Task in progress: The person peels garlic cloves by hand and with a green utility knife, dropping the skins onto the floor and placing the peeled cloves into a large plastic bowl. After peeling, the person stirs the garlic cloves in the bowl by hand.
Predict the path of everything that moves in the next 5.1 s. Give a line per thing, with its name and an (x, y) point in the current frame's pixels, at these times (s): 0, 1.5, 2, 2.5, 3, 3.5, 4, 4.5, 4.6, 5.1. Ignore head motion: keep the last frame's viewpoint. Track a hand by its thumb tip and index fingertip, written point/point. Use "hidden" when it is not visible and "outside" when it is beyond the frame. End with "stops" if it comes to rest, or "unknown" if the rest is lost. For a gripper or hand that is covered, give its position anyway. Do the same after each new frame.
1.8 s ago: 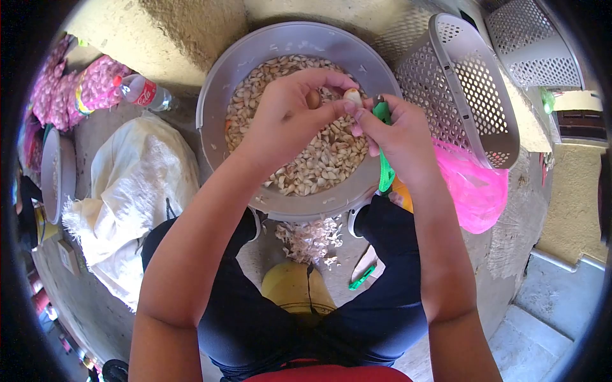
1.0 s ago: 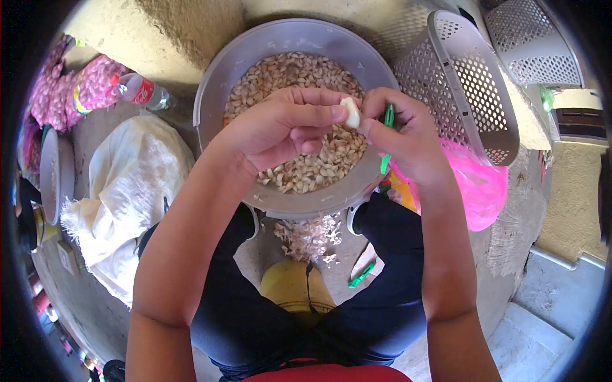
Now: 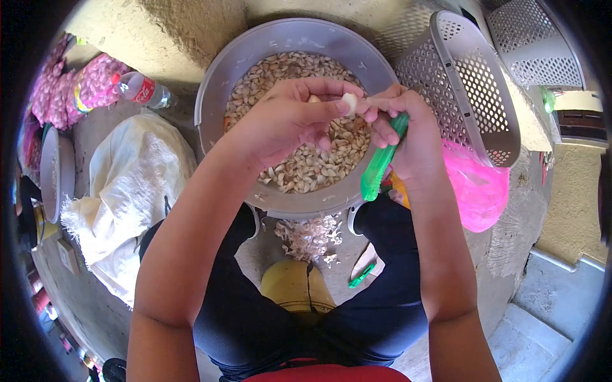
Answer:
green utility knife: (383, 156) (382, 144) (375, 144) (387, 130) (390, 141) (393, 149) (365, 229) (378, 225) (321, 188) (359, 178)
garlic clove: (349, 104) (333, 83) (341, 92) (348, 104) (353, 113) (331, 108) (327, 95) (333, 95) (334, 92) (344, 96)
garlic clove: (314, 100) hidden hidden hidden hidden hidden (297, 88) (300, 89) hidden hidden
left hand: (353, 104)/(358, 98) (325, 77)/(340, 78) (336, 89)/(343, 86) (343, 100)/(347, 96) (350, 107)/(357, 105) (331, 109)/(330, 104) (326, 92)/(327, 87) (330, 91)/(332, 88) (328, 85)/(333, 84) (336, 92)/(342, 88)
right hand: (387, 97)/(388, 108) (353, 107)/(356, 106) (346, 112)/(351, 112) (360, 105)/(369, 108) (366, 107)/(372, 108) (360, 122)/(364, 123) (323, 257)/(321, 252) (322, 235)/(319, 227) (314, 194)/(314, 184) (331, 123)/(323, 130)

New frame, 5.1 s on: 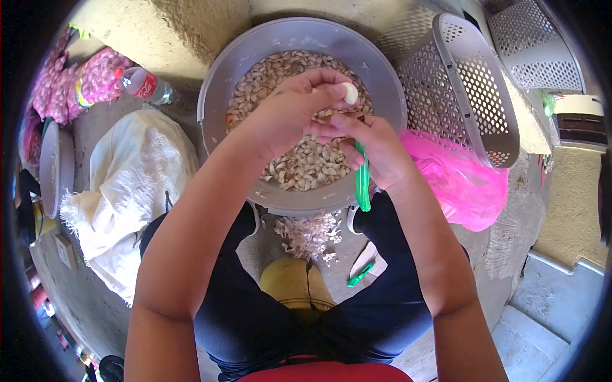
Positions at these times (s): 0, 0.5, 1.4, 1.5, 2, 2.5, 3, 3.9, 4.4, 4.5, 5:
green utility knife: (362, 174) (343, 159) (377, 164) (406, 157) (407, 154) (381, 157) (380, 160) (379, 164) (384, 152) (389, 151) (383, 123)
garlic clove: (350, 94) (323, 82) (348, 116) (375, 101) hidden hidden hidden hidden hidden hidden hidden
garlic clove: hidden hidden (319, 105) (320, 107) (341, 103) (349, 100) (357, 105) (354, 112) (364, 93) (365, 94) (354, 101)
left hand: (343, 90)/(347, 86) (324, 74)/(321, 74) (344, 118)/(340, 108) (343, 116)/(337, 109) (350, 107)/(352, 96) (349, 110)/(352, 95) (349, 105)/(350, 88) (340, 113)/(341, 102) (342, 89)/(340, 95) (343, 88)/(343, 95) (344, 102)/(339, 103)
right hand: (337, 119)/(328, 126) (325, 170)/(326, 160) (349, 118)/(342, 123) (380, 105)/(378, 107) (384, 116)/(389, 115) (357, 110)/(346, 113) (369, 107)/(352, 103) (355, 113)/(349, 107) (360, 100)/(362, 86) (364, 101)/(365, 87) (356, 111)/(356, 90)

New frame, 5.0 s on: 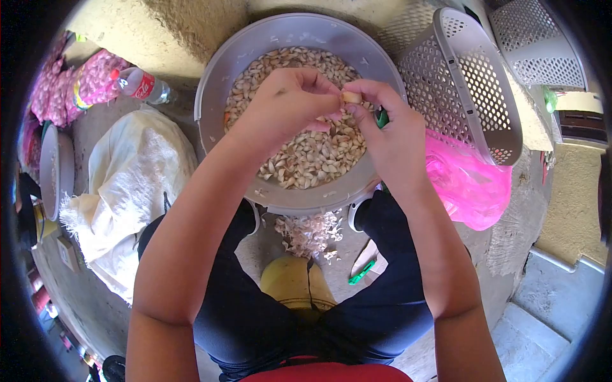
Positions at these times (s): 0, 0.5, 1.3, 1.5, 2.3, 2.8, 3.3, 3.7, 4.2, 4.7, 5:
green utility knife: (382, 120) (376, 127) (378, 128) (376, 129) (376, 157) (380, 158) (383, 148) (381, 153) (387, 149) stops
garlic clove: (352, 97) (344, 104) (343, 107) (342, 110) (352, 95) (357, 96) (350, 99) (361, 91) (361, 90) (358, 91) (364, 87)
left hand: (341, 99)/(337, 100) (333, 107)/(327, 107) (330, 113)/(326, 111) (330, 115)/(325, 111) (332, 101)/(324, 107) (345, 82)/(342, 79) (339, 91)/(337, 99) (330, 89)/(328, 97) (341, 78)/(345, 82) (341, 88)/(339, 92) (339, 85)/(338, 90)
right hand: (354, 108)/(353, 86) (350, 117)/(344, 94) (348, 117)/(341, 98) (346, 119)/(339, 100) (347, 105)/(349, 88) (358, 103)/(352, 90) (350, 110)/(350, 95) (359, 101)/(355, 85) (361, 100)/(363, 84) (360, 99)/(363, 83) (364, 95)/(368, 79)

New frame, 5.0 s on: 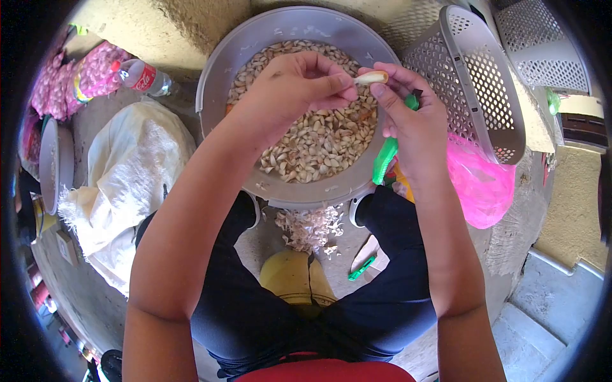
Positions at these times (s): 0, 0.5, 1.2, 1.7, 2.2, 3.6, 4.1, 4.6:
garlic clove: (372, 78) (369, 81) (365, 94) (358, 116) (371, 96) (365, 100) stops
left hand: (348, 76)/(346, 80) (353, 80)/(351, 82) (349, 97)/(346, 98) (342, 91)/(342, 100) (351, 103)/(351, 94) (345, 83)/(342, 85) (353, 93)/(348, 94) (346, 79)/(345, 83)
right hand: (373, 87)/(376, 71) (369, 88)/(372, 73) (359, 99)/(356, 92) (356, 116)/(352, 105) (369, 98)/(364, 101) (363, 99)/(355, 105) (357, 110)/(355, 102) (362, 105)/(355, 94)

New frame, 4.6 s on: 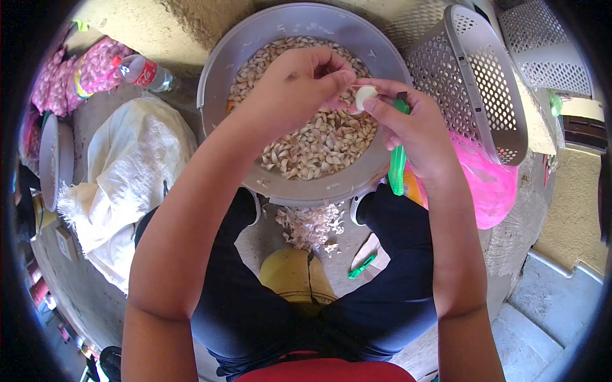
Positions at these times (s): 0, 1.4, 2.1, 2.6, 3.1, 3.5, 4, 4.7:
green utility knife: (399, 149) (406, 157) (396, 146) (374, 158) (381, 155) (385, 149) (384, 148) (389, 152)
garlic clove: (365, 96) (366, 114) (373, 80) (362, 80) (371, 80) (367, 83) (361, 86) (364, 88)
left hand: (352, 76)/(350, 80) (347, 81)/(344, 81) (355, 80)/(354, 83) (353, 83)/(349, 90) (363, 76)/(362, 77) (358, 79)/(355, 79) (337, 65)/(335, 61) (348, 95)/(344, 84)
right hand: (367, 102)/(360, 91) (370, 114)/(363, 107) (376, 88)/(369, 76) (378, 81)/(359, 80) (385, 84)/(367, 81) (373, 84)/(367, 78) (361, 95)/(358, 77) (368, 89)/(359, 82)

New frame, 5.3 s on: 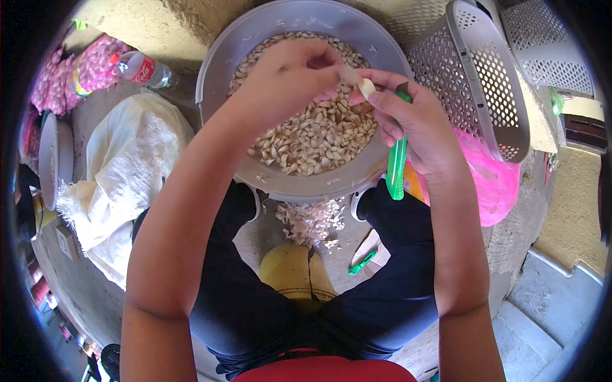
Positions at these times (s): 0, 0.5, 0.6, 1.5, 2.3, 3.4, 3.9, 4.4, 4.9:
green utility knife: (398, 147) (379, 137) (433, 148) (387, 167) (313, 201) (385, 149) (386, 140) (370, 137) hidden
garlic clove: (366, 89) (355, 140) (399, 93) hidden hidden hidden hidden hidden hidden
left hand: (341, 78)/(340, 73) (310, 95)/(313, 94) (306, 99)/(310, 96) (345, 108)/(348, 90) (315, 73)/(319, 68) (305, 166)/(305, 163) (316, 172)/(310, 160) (306, 179)/(312, 172) (317, 179)/(321, 175)
right hand: (372, 94)/(359, 81) (359, 147)/(357, 128) (398, 109)/(399, 95) (362, 114)/(348, 116) (307, 210)/(306, 206) (369, 155)/(397, 161) (373, 142)/(391, 148) (361, 145)/(373, 139) (337, 126)/(343, 129)

